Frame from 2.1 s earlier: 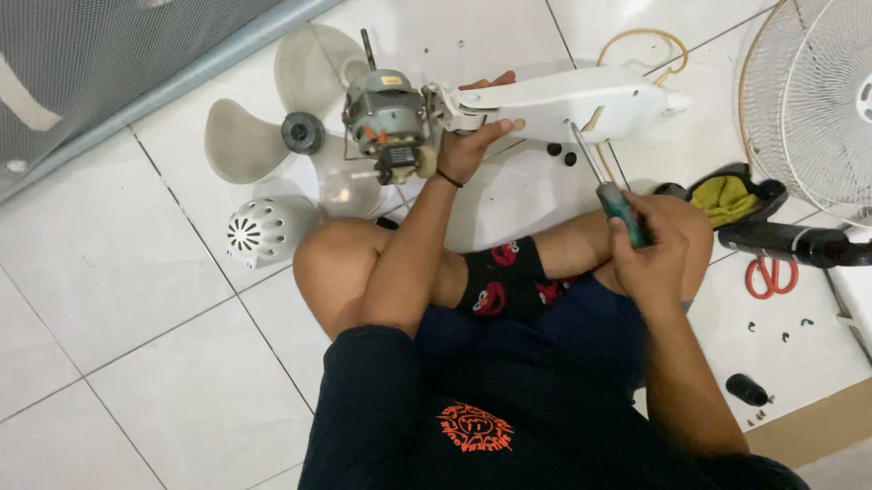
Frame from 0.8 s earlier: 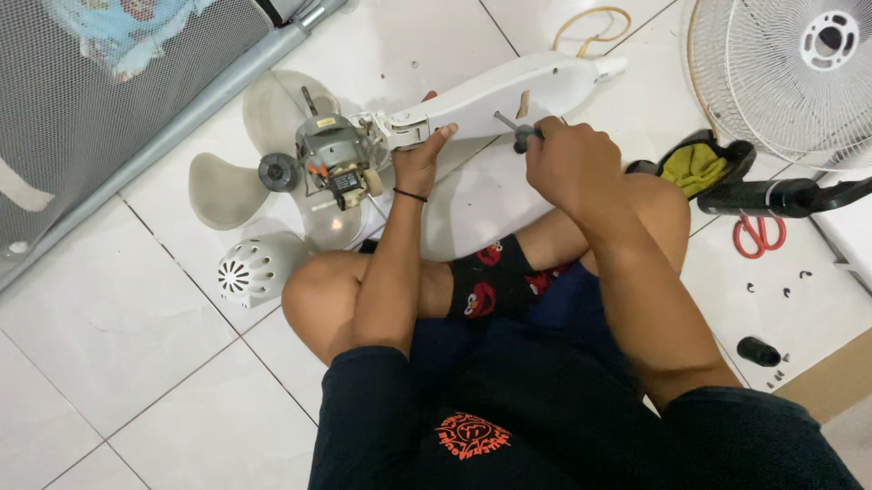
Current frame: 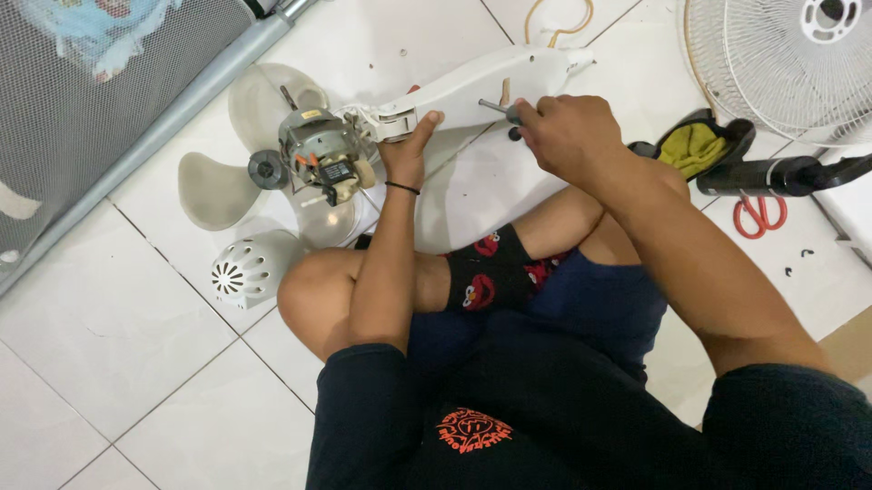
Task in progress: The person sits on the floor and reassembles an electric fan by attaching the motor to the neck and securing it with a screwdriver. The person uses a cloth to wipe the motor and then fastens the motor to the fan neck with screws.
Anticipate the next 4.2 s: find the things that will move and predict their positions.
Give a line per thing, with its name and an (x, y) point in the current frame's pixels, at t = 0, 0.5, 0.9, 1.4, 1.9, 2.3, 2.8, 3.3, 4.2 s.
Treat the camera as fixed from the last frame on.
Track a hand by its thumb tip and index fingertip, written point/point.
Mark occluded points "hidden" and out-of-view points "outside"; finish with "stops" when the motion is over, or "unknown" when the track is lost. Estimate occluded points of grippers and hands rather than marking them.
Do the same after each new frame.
right hand: (523, 133)/(524, 109) (541, 96)/(528, 122) (525, 141)/(543, 130) (534, 105)/(559, 133) (514, 139)/(529, 113) (534, 130)/(567, 138) (531, 125)/(570, 144) (531, 141)/(552, 105) (538, 127)/(573, 139)

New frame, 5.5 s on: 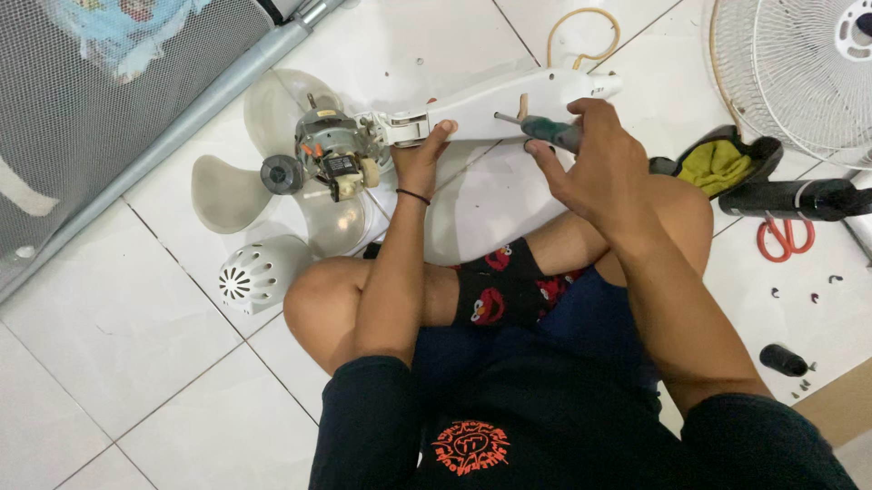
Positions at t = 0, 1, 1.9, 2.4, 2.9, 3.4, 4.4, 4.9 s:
white fan neck with motor: (456, 112) (457, 113) (455, 114) (457, 115) (457, 115) (458, 115) (452, 160) (456, 126)
green-handled screwdriver: (535, 127) (531, 129) (535, 129) (537, 129) (537, 128) (576, 130) (547, 90) (558, 99)
small metal screw: hidden hidden hidden hidden hidden (505, 111) (480, 45) (492, 53)
left hand: (451, 125)/(433, 101) (448, 125)/(431, 103) (447, 126)/(432, 105) (449, 127)/(432, 104) (447, 126)/(431, 104) (447, 126)/(432, 106) (453, 162)/(443, 153) (444, 132)/(439, 119)
right hand: (533, 145)/(576, 110) (536, 153)/(550, 122) (544, 136)/(571, 112) (551, 125)/(579, 91) (544, 137)/(569, 117) (602, 137)/(629, 127) (588, 99)/(592, 102) (593, 107)/(598, 110)

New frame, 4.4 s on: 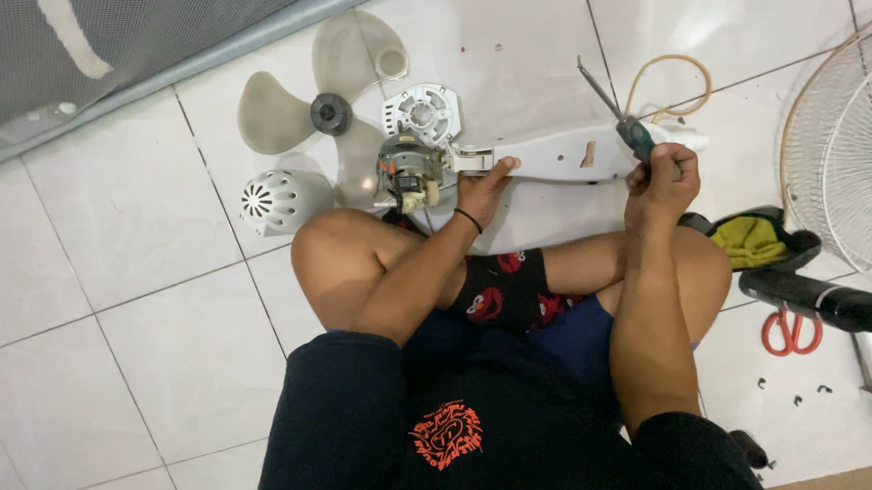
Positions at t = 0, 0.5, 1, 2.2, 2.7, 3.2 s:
white fan neck with motor: (525, 155) (537, 126) (537, 136) (536, 146) stops
green-handled screwdriver: (627, 125) (634, 138) (635, 127) (618, 125) (600, 133) (612, 130)
small metal screw: (579, 61) (588, 73) (589, 59) (566, 64) (550, 88) hidden
left hand: (510, 164)/(503, 152) (510, 133)/(510, 120) (517, 153)/(519, 143) (534, 181)/(531, 183) (550, 77)/(556, 87) (485, 39)/(472, 32)
right hand: (664, 147)/(666, 152) (666, 156)/(669, 162) (669, 146)/(669, 152) (650, 142)/(653, 146) (626, 146)/(636, 150) (641, 147)/(651, 151)

